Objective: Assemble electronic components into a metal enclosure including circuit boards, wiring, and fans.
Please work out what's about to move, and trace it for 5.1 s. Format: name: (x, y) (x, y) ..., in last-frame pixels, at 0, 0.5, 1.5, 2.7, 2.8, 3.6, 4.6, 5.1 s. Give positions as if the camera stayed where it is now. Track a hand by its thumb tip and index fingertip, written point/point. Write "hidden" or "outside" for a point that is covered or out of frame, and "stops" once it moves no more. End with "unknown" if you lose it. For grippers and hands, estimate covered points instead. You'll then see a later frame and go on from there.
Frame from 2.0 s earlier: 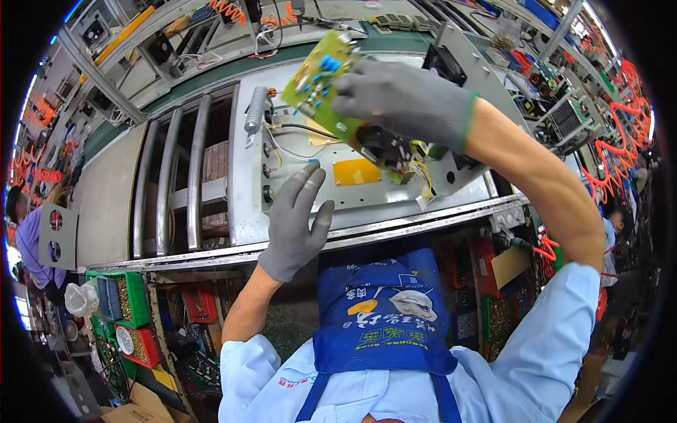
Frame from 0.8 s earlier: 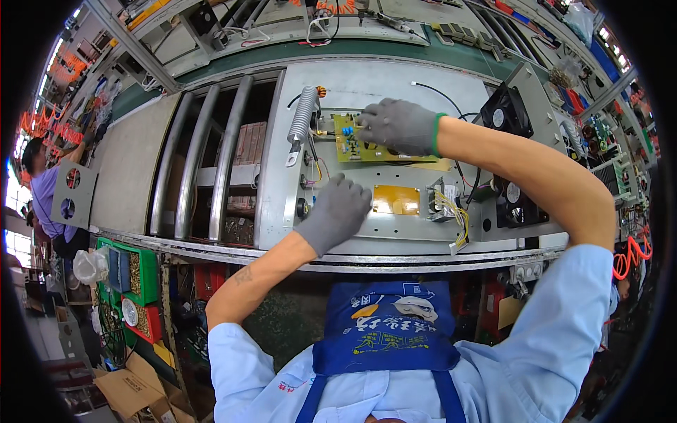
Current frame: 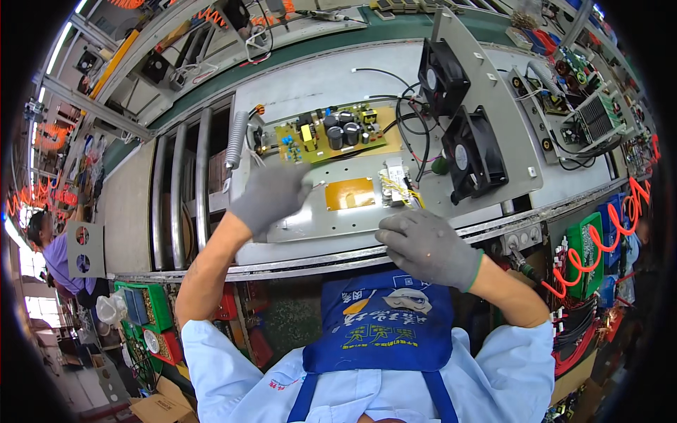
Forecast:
large yellow-green circuit board: (330, 133) (326, 137) (349, 137) (358, 139) (359, 139) (349, 139) stops
left hand: (307, 189)/(305, 165) (338, 154)/(328, 117) (360, 156)/(354, 119) (363, 155)/(353, 122) (363, 155)/(353, 124) (302, 135)/(297, 140) stops
right hand: (394, 251)/(382, 236) (389, 188)/(389, 168) (392, 152)/(400, 137) (399, 121)/(402, 115) (400, 120)/(403, 114) (399, 116)/(397, 108) (397, 116)/(395, 105) (401, 111)/(400, 101)

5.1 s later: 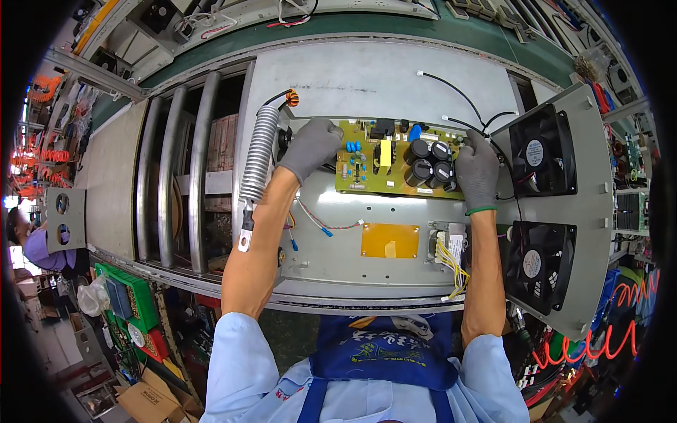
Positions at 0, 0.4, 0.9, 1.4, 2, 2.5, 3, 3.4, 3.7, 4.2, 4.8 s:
left hand: (338, 132)/(332, 141) (338, 134)/(330, 142) (338, 127)/(333, 130) (338, 128)/(337, 129) (339, 123)/(337, 129) (339, 129)/(338, 136) (325, 161)/(332, 147) (331, 171)/(337, 154) (323, 156)/(330, 135) (454, 176)/(465, 145) (449, 208)/(451, 183)
right hand: (468, 147)/(468, 132) (465, 150)/(465, 136) (466, 150)/(466, 134) (463, 150)/(464, 135) (389, 109)/(388, 96) (353, 115)/(354, 113) (353, 171)/(353, 142) (354, 173)/(355, 149) (351, 166)/(354, 141) (466, 186)/(472, 167) (478, 185)/(484, 160)

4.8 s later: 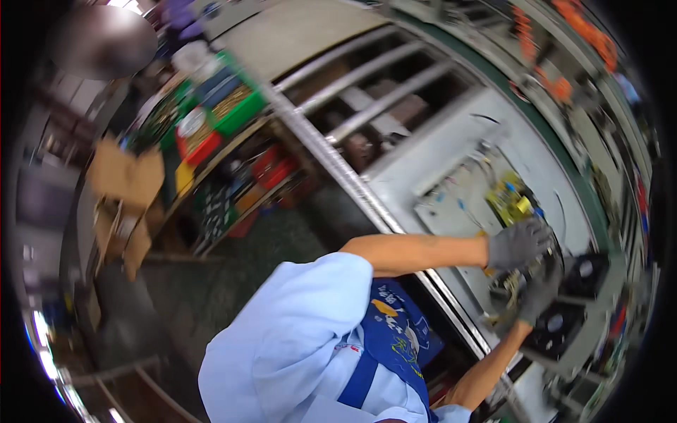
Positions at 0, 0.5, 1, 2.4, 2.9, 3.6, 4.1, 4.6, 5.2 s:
small green circuit board: hidden hidden hidden (453, 253) (502, 260) (507, 261) (506, 260) (502, 262) (490, 244)
left hand: (530, 259)/(547, 242) (253, 227)/(243, 224) (213, 212)/(204, 215) (426, 258)/(452, 233) (477, 256)/(502, 248) (478, 259)/(504, 252) (479, 261)/(503, 252) (481, 263)/(503, 252) (469, 231)/(474, 224)
right hand: (543, 266)/(556, 255) (512, 253)/(519, 233) (482, 250)/(488, 230) (477, 297)/(487, 284) (480, 303)/(491, 294) (473, 285)/(492, 272) (474, 286)/(492, 269) (480, 286)/(497, 269) (474, 249)/(485, 238)

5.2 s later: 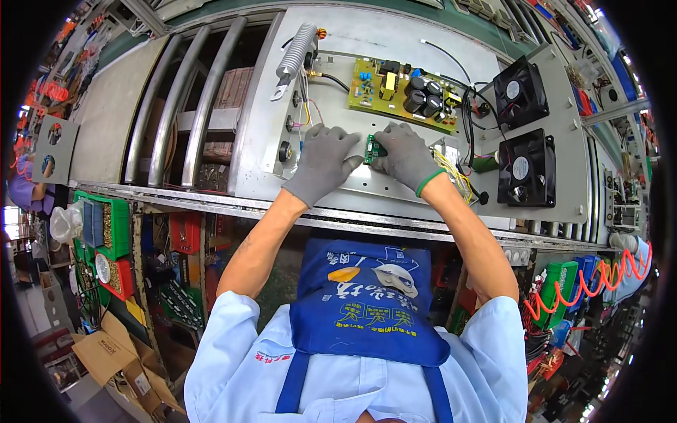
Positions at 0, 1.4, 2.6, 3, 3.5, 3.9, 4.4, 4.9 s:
pneumatic screwdriver with orange hose: hidden outside (492, 156) (479, 174) (489, 177) (487, 215) (500, 225) (487, 214)
round white dish of screws: (103, 268) (103, 268) (102, 267) (95, 272) (320, 232) (397, 224) (399, 227) (401, 229)
left hand: (357, 154)/(357, 143) (364, 181)/(355, 164) (107, 270)/(100, 273) (104, 280)/(90, 285) (322, 248)/(301, 203) (394, 243)/(397, 200) (400, 249)/(400, 210) (404, 251)/(403, 211)
right hand: (378, 163)/(381, 145) outside (443, 169)/(455, 148) (438, 178)/(445, 170) (455, 175)/(466, 166) (453, 200)/(462, 196) (451, 208)/(465, 198) (436, 201)/(446, 190)

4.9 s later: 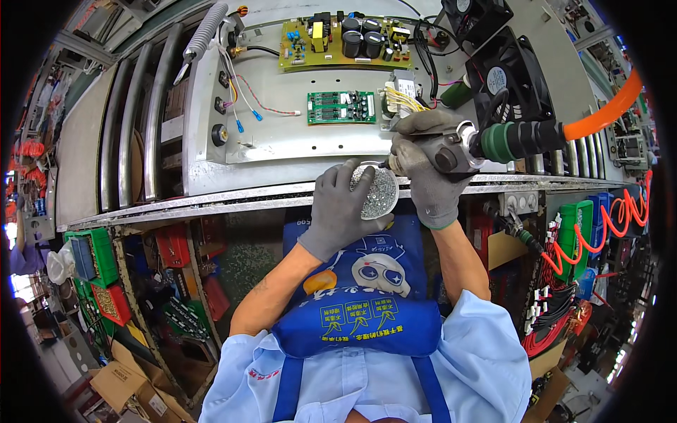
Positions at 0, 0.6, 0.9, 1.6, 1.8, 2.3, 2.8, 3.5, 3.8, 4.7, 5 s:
pneumatic screwdriver with orange hose: (468, 147) (445, 137) (446, 126) (434, 56) (431, 51) (474, 104) (440, 130) (475, 60) (433, 19) (474, 94) (453, 136)
right hand: (396, 144)/(404, 127) (380, 143)/(387, 130) (384, 136)/(391, 116) (371, 70)/(383, 68) (383, 69)/(387, 57) (392, 107)/(397, 88) (375, 140)/(378, 126) (388, 71)/(398, 54) (378, 33)/(383, 27) (384, 94)/(388, 79) (378, 138)/(383, 120)

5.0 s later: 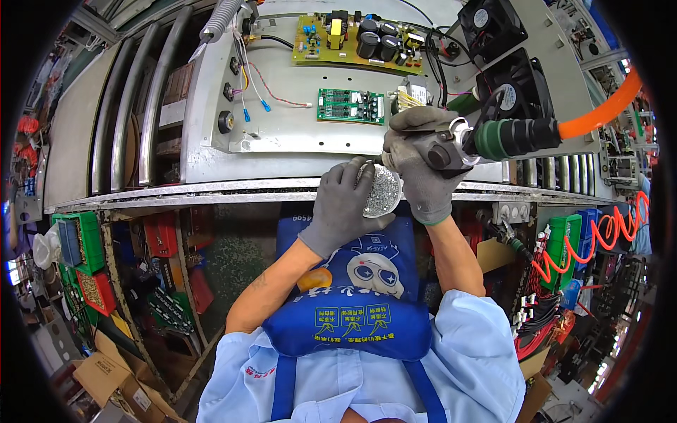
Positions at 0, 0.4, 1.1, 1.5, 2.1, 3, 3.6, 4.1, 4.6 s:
pneumatic screwdriver with orange hose: (463, 145) (452, 147) (371, 38) (352, 33) (444, 128) (367, 10) (339, 6) (396, 15) (473, 131)
right hand: (391, 140)/(398, 124) (387, 143)/(393, 129) (317, 64)/(319, 48) (305, 62)/(311, 52) (380, 138)/(387, 118) (319, 32)/(323, 23) (303, 36)/(310, 26) (331, 31)/(338, 19) (402, 132)/(413, 111)

